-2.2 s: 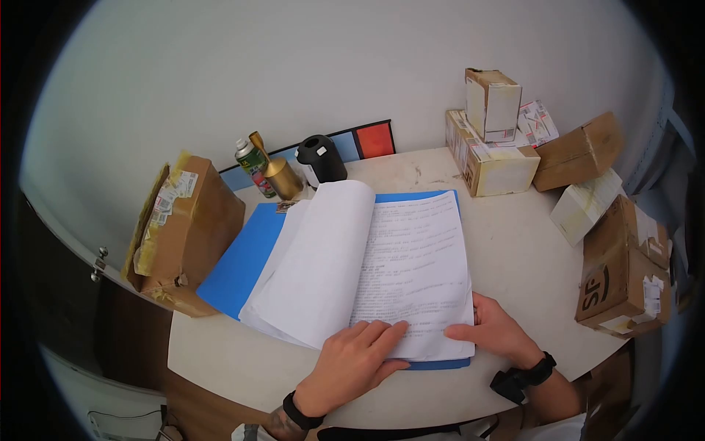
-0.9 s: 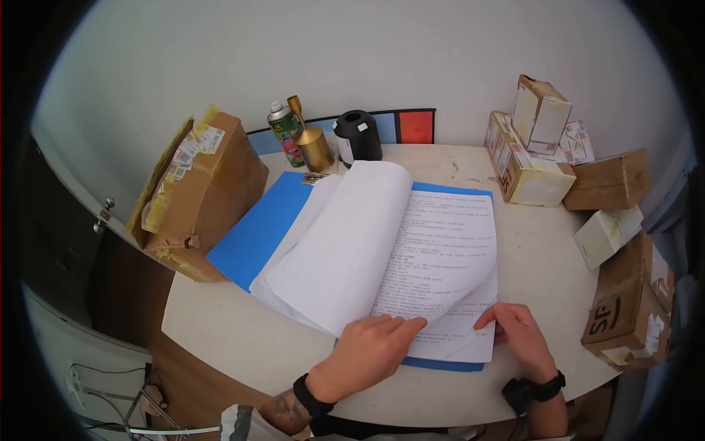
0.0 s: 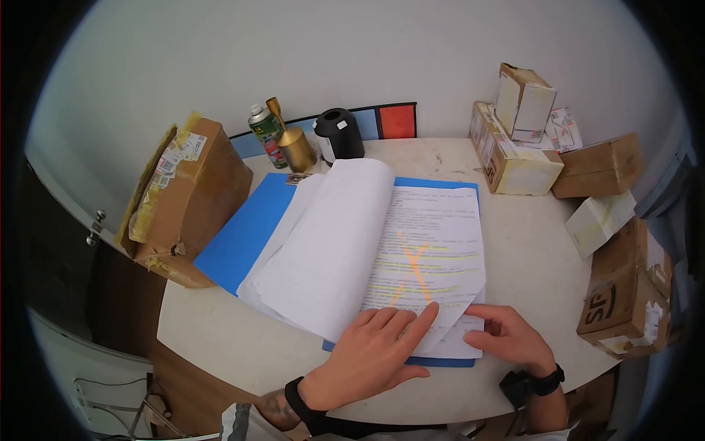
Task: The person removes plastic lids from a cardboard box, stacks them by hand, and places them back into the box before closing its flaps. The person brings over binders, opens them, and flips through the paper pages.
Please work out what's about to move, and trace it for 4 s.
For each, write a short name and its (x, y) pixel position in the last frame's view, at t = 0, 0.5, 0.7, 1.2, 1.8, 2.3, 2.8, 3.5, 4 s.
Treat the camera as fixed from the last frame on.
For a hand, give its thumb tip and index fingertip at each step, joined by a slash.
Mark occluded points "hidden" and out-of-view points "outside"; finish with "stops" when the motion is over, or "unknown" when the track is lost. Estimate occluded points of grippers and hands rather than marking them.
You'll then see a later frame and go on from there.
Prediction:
bright blue binder with printed text pages: (366, 262) (378, 256) (371, 259) (382, 257) (379, 258) (372, 260) stops
left hand: (425, 355)/(433, 305) (293, 295)/(252, 253) (421, 353)/(423, 309) (261, 287)/(233, 253) (317, 296)/(307, 260) (408, 341)/(417, 307) (324, 304)/(294, 261) (394, 355)/(400, 307) (338, 322)/(339, 279)
right hand: (466, 334)/(456, 316) (467, 335)/(482, 265) (461, 326)/(487, 261) (469, 331)/(484, 265) (465, 324)/(491, 261) (461, 325)/(481, 261) (466, 331)/(478, 264) (461, 321)/(489, 256) (466, 318)/(490, 263)

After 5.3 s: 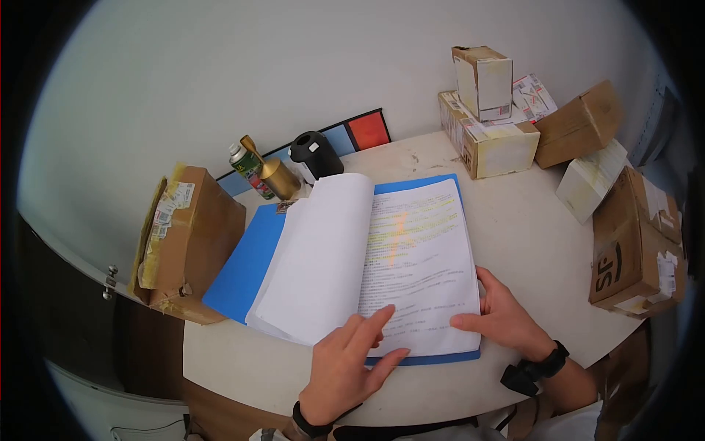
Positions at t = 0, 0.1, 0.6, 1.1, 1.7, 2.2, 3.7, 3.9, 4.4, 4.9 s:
left hand: (386, 342)/(375, 302) (403, 343)/(405, 305) (327, 325)/(300, 290) (320, 320)/(306, 296) (395, 343)/(396, 304) (369, 331)/(350, 293) (387, 341)/(384, 298) (301, 315)/(276, 284) (315, 319)/(296, 282) (402, 349)/(394, 300)
right hand: (453, 319)/(462, 269) (451, 316)/(461, 269) (455, 322)/(454, 277) (454, 317)/(456, 275) (448, 317)/(448, 283) (450, 324)/(445, 282) (448, 317)/(446, 287) (457, 319)/(449, 286) (453, 321)/(447, 283) (451, 315)/(449, 291)

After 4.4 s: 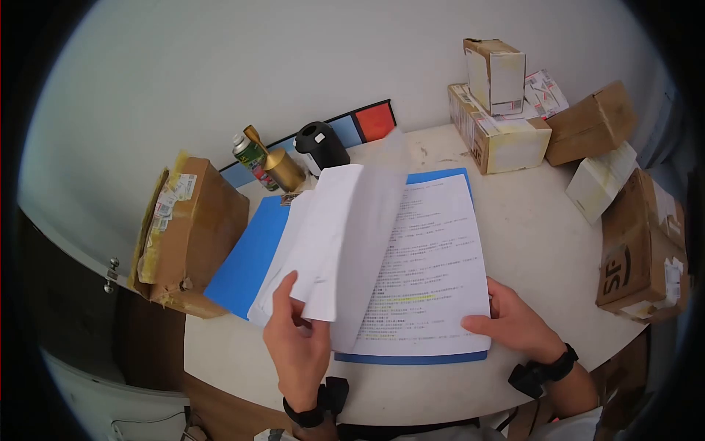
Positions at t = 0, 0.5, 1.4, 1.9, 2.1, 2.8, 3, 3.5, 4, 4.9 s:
left hand: (319, 317)/(300, 278) (409, 350)/(402, 300) (400, 341)/(401, 303) (412, 348)/(406, 293) (419, 359)/(419, 307) (412, 355)/(419, 314) (404, 353)/(412, 310) (278, 321)/(242, 286) (424, 355)/(422, 294) (279, 319)/(248, 296)
right hand: (461, 322)/(456, 282) (460, 316)/(458, 290) (457, 318)/(454, 288) (459, 324)/(452, 289) (456, 321)/(452, 292) (480, 287)/(462, 289) (481, 285)/(463, 294) (476, 305)/(460, 293) (460, 318)/(453, 301) (471, 308)/(479, 266)

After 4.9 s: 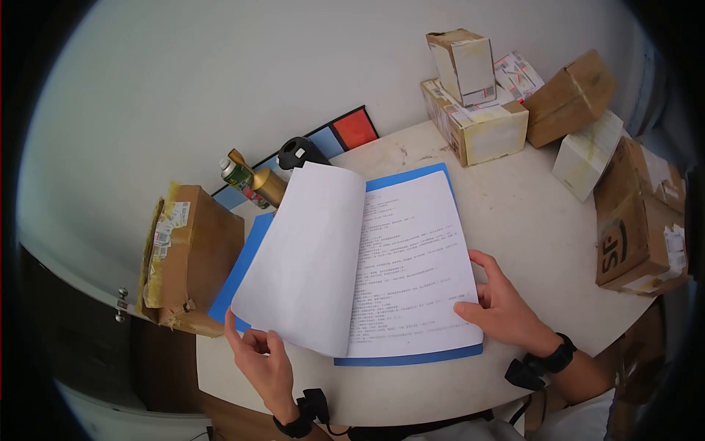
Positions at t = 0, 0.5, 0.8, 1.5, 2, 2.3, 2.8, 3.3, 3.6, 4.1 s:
left hand: (275, 330)/(244, 311) (409, 357)/(415, 313) (411, 355)/(418, 313) (400, 338)/(408, 302) (411, 360)/(414, 314) (410, 357)/(414, 309) (263, 323)/(224, 300) (262, 322)/(223, 296) (409, 359)/(410, 312) (287, 349)/(291, 360)
right hand: (457, 303)/(465, 261) (455, 299)/(444, 277) (455, 297)/(445, 272) (462, 285)/(448, 272) (455, 309)/(440, 290) (450, 308)/(440, 301) (452, 312)/(444, 309) (474, 280)/(472, 275) (473, 278)/(478, 253) (460, 305)/(450, 276)

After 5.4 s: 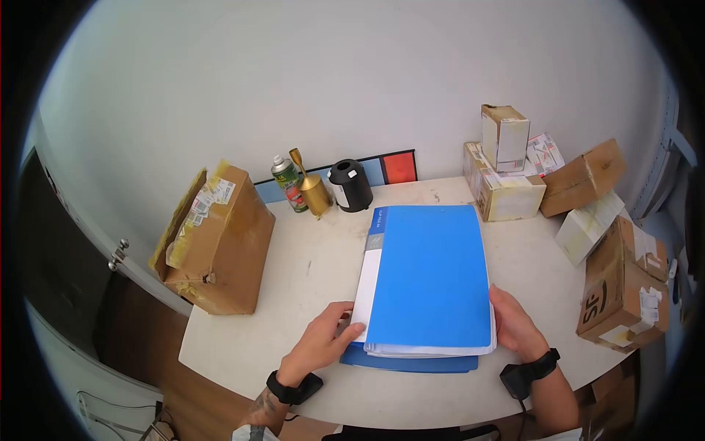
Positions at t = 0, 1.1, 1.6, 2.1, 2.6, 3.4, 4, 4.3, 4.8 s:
bright blue binder with printed text pages: (424, 279) (439, 296) (422, 224) stops
dark blue binder with drawings and forms: (410, 364) (281, 226) (412, 300) (416, 299) (359, 290) stops
left hand: (362, 324)/(352, 308) (244, 265)/(243, 236) (366, 344)/(349, 291) (372, 378)/(361, 314) (325, 354)/(311, 326) (379, 360)/(378, 329) (318, 324)/(311, 331) (321, 335)/(314, 337) (392, 372)/(388, 329)
right hand: (489, 285)/(468, 289) (475, 322)/(483, 305) (484, 272)/(462, 287) (481, 276)/(462, 290) (476, 286)/(466, 289) (454, 316)/(469, 286) (478, 295)/(487, 269) (448, 343)/(453, 280) (401, 353)/(386, 303)

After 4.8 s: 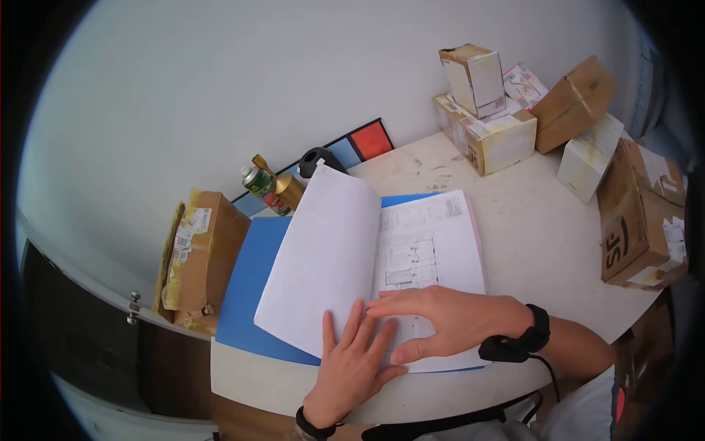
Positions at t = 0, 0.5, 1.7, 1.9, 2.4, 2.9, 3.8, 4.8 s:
dark blue binder with drawings and forms: (352, 287) (363, 286) (355, 283) (355, 284) (362, 282) (364, 283) stops
left hand: (405, 368)/(390, 325) (393, 359)/(391, 335) (417, 362)/(408, 333) (421, 365)/(409, 331) (283, 338)/(251, 318) (405, 369)/(403, 328) (368, 344)/(359, 310) (314, 336)/(288, 296)
right hand: (400, 357)/(376, 301) (491, 264)/(496, 274) (468, 311)/(454, 283) (460, 308)/(449, 282) (466, 313)/(451, 282) (457, 306)/(451, 280) (460, 302)/(452, 279) (469, 303)/(455, 282)

